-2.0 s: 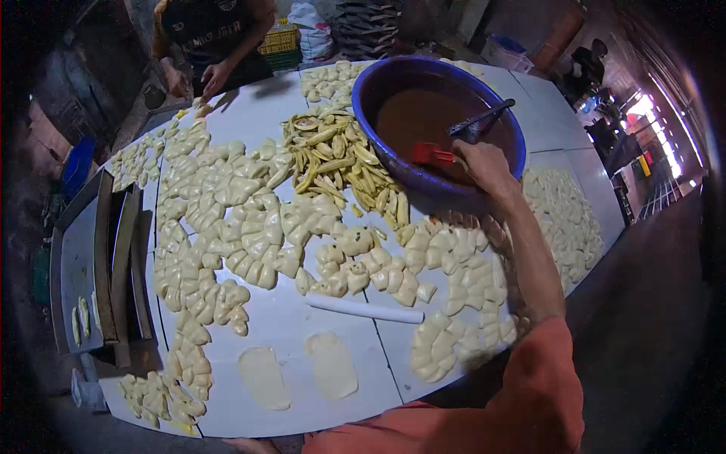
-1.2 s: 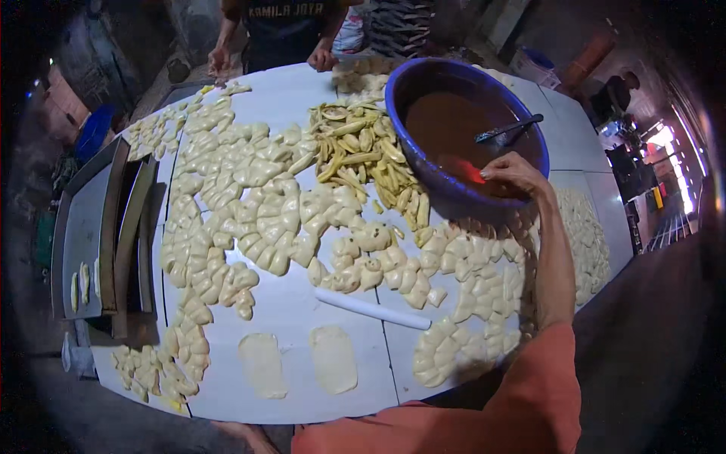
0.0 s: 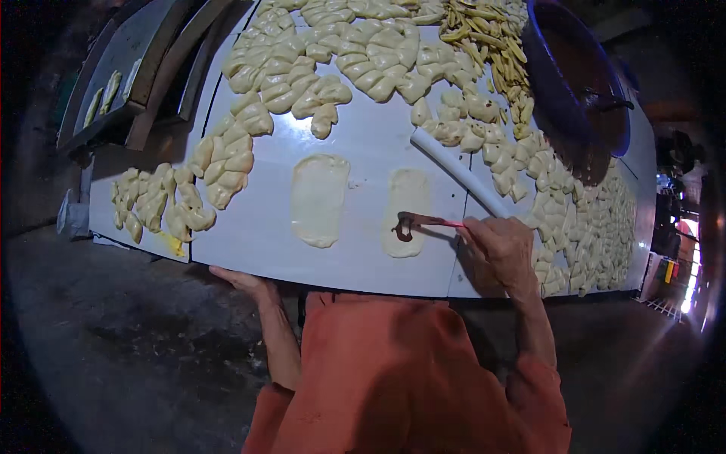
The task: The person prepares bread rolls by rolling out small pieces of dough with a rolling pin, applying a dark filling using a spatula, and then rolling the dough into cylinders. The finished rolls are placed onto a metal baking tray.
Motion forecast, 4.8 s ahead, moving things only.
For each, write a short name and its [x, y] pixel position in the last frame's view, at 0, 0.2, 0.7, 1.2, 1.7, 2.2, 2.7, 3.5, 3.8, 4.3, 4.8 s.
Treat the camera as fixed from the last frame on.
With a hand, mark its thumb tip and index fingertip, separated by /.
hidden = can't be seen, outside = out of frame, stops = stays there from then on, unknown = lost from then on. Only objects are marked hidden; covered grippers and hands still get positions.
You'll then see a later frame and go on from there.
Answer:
red spatula: [431, 220] [435, 220] [442, 221] [614, 117] [584, 85] [603, 95] [505, 111] [272, 214] [299, 222] [328, 225] [620, 124]
left hand: [210, 265]/[220, 241] [211, 264]/[221, 239] [208, 267]/[216, 244] [210, 257]/[222, 238] [213, 241]/[223, 227] [215, 245]/[224, 229] [211, 262]/[226, 245] [305, 254]/[302, 234] [319, 256]/[320, 237] [317, 258]/[321, 243] [304, 252]/[305, 242]
right hand: [462, 235]/[470, 231] [463, 238]/[470, 230] [464, 242]/[469, 237] [563, 164]/[555, 166] [568, 111]/[565, 105] [581, 114]/[575, 115] [522, 147]/[513, 142] [375, 235]/[375, 226] [378, 241]/[378, 233] [383, 246]/[387, 242] [596, 165]/[602, 152]

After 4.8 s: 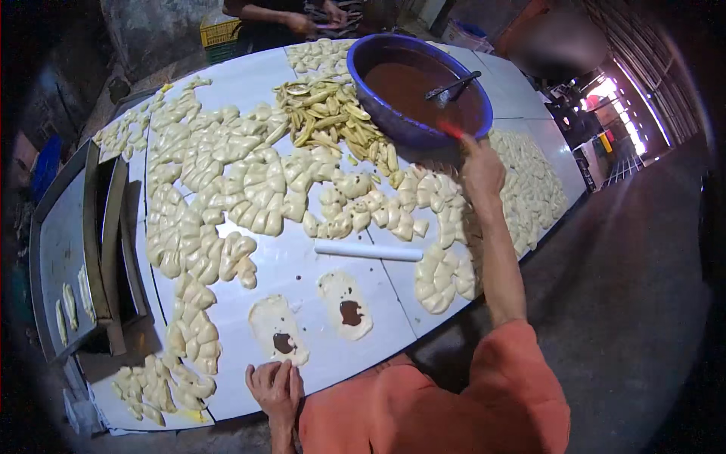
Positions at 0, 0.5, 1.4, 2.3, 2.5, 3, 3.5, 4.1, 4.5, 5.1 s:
red spatula: [451, 131] [454, 162] [440, 196] stops
banana slice: hidden hidden hidden hidden hidden hidden [378, 183] [352, 314] [351, 315] hidden
left hand: [291, 373]/[286, 366] [289, 374]/[284, 365] [292, 378]/[285, 369] [291, 375]/[285, 367] [291, 375]/[285, 366] [290, 374]/[284, 366] [291, 372]/[284, 365] [301, 369]/[294, 360] [351, 344]/[349, 335] [331, 327]/[332, 311]
right hand: [464, 155]/[463, 140] [461, 175]/[459, 173] [353, 165]/[360, 154] [361, 163]/[363, 159] [365, 164]/[368, 162] [356, 157]/[360, 154] [376, 188]/[380, 182] [362, 313]/[360, 308] [373, 327]/[368, 317] [368, 306]/[361, 298]

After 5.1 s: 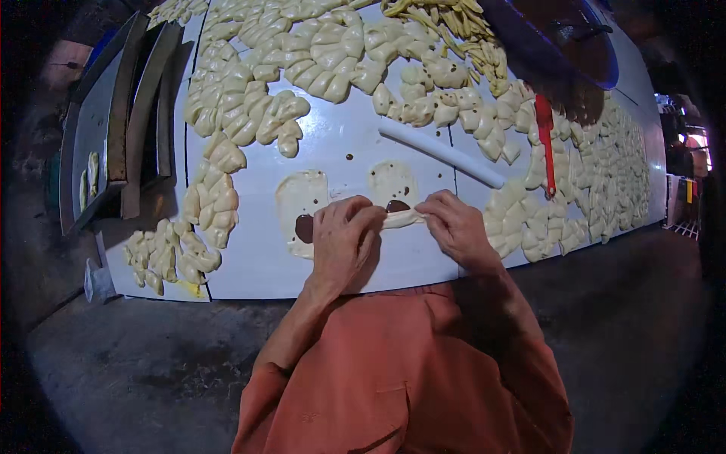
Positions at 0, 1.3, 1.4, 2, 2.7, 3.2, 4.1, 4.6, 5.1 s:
flattened dough piece for a filled roll: [395, 202] [393, 195] [392, 194] [392, 191] [388, 182] [393, 180] [387, 170] [388, 165] [388, 159]
left hand: [372, 230]/[380, 211] [379, 228]/[383, 211] [375, 218]/[377, 204] [384, 218]/[382, 203] [369, 202]/[372, 188] [381, 202]/[380, 166] [372, 186]/[373, 169] [373, 179]/[377, 161] [371, 173]/[374, 163]
right hand: [423, 220]/[418, 208] [419, 209]/[418, 195] [416, 212]/[413, 198] [412, 212]/[410, 196] [413, 195]/[414, 182] [407, 199]/[408, 160] [408, 184]/[405, 163] [410, 175]/[404, 156] [407, 167]/[405, 155]

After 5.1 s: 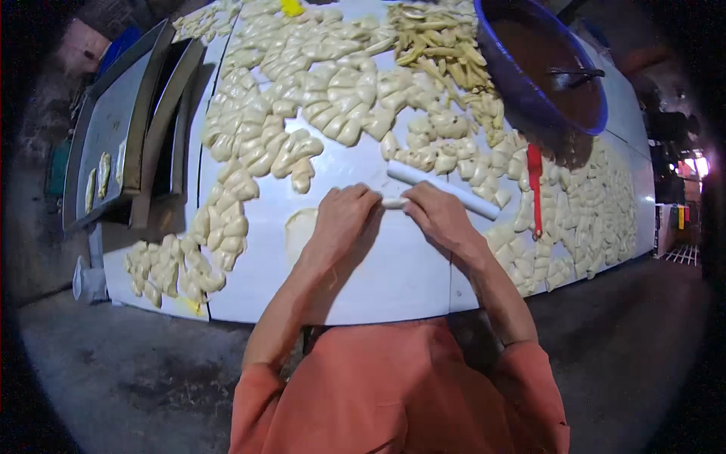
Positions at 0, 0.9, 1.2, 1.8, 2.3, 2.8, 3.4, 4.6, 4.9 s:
flattened dough piece for a filled roll: [392, 202] [403, 242] stops
flattened dough piece for a filled roll: [298, 233] [298, 233] [298, 233] [298, 233] [298, 233] [298, 233] [298, 233] [298, 247] [294, 247]
banana slice: hidden hidden hidden hidden hidden [446, 102] [319, 259] hidden hidden
left hand: [375, 213]/[378, 204] [276, 286]/[265, 274] [280, 289]/[268, 276] [282, 288]/[273, 277] [282, 287]/[273, 277] [283, 288]/[275, 276] [307, 291]/[298, 276] [297, 261]/[297, 255] [304, 269]/[306, 253]
right hand: [408, 210]/[408, 198] [458, 105]/[464, 101] [456, 106]/[463, 105] [465, 112]/[467, 110] [448, 104]/[454, 96] [455, 104]/[453, 103] [335, 265]/[330, 253] [356, 254]/[354, 248] [343, 260]/[334, 246]

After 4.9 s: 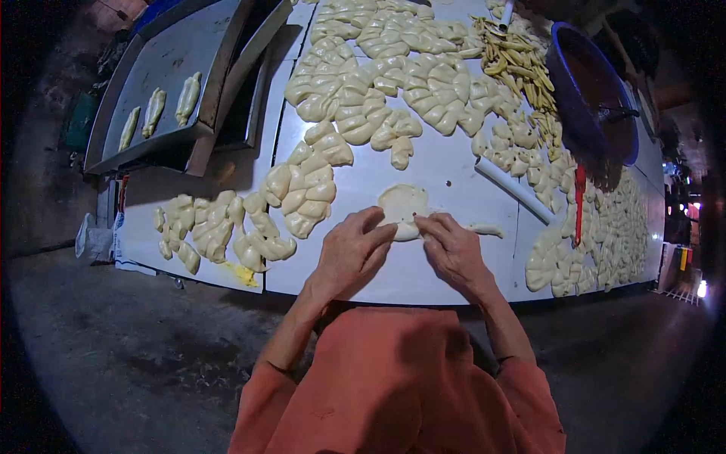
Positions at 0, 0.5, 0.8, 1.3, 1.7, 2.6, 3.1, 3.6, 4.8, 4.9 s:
flattened dough piece for a filled roll: [404, 217] [404, 215] [403, 212] [403, 208] [403, 201] [401, 188] [401, 187] [456, 192] [487, 224] [483, 218]
left hand: [385, 245]/[390, 229] [389, 230]/[386, 223] [386, 237]/[385, 224] [384, 231]/[385, 217] [383, 211]/[381, 203] [383, 195]/[383, 181] [385, 194]/[383, 180] [427, 202]/[428, 191] [463, 226]/[461, 219] [461, 225]/[458, 214]
right hand: [424, 240]/[418, 225] [422, 227]/[427, 225] [416, 239]/[415, 223] [414, 230]/[415, 214] [423, 207]/[426, 203] [420, 200]/[419, 179] [423, 196]/[419, 178] [473, 203]/[468, 192] [504, 232]/[503, 223] [500, 226]/[498, 218]

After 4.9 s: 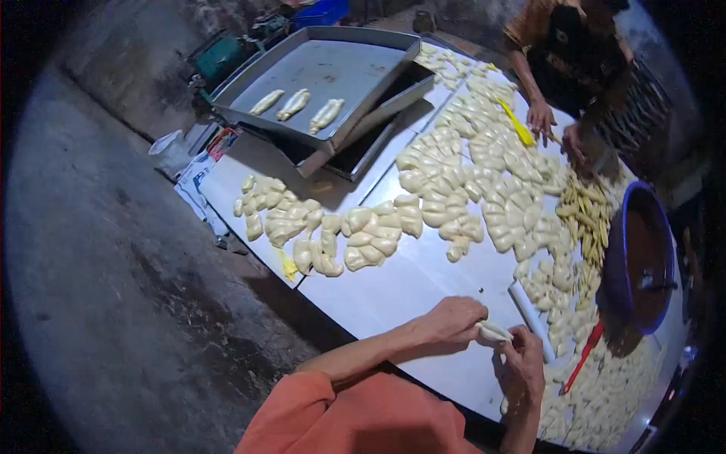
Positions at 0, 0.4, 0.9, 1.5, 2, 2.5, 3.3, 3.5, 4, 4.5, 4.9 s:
flattened dough piece for a filled roll: [492, 335] [396, 219] [249, 80] [257, 96] stops
flattened dough piece for a filled roll: [495, 329] [421, 218] [257, 80] [260, 98] [258, 97] [248, 94] stops
small dough lump: hidden hidden hidden hidden hidden hidden hidden hidden [333, 264] [337, 262] [378, 287]
left hand: [475, 328]/[478, 319] [389, 231]/[395, 213] [254, 97]/[253, 91] [262, 111]/[255, 108] [253, 110]/[253, 109] [252, 118]/[248, 111] [270, 86]/[267, 88] [276, 87]/[268, 89] [237, 132]/[239, 122] [337, 242]/[343, 232] [355, 263]/[369, 250]
right hand: [506, 344]/[508, 337] [450, 234]/[451, 219] [281, 76]/[281, 72] [274, 91]/[281, 89] [275, 91]/[278, 89] [281, 88]/[288, 86] [314, 97]/[322, 96] [326, 91]/[336, 92] [402, 247]/[409, 247] [349, 269]/[356, 256] [384, 292]/[387, 282]

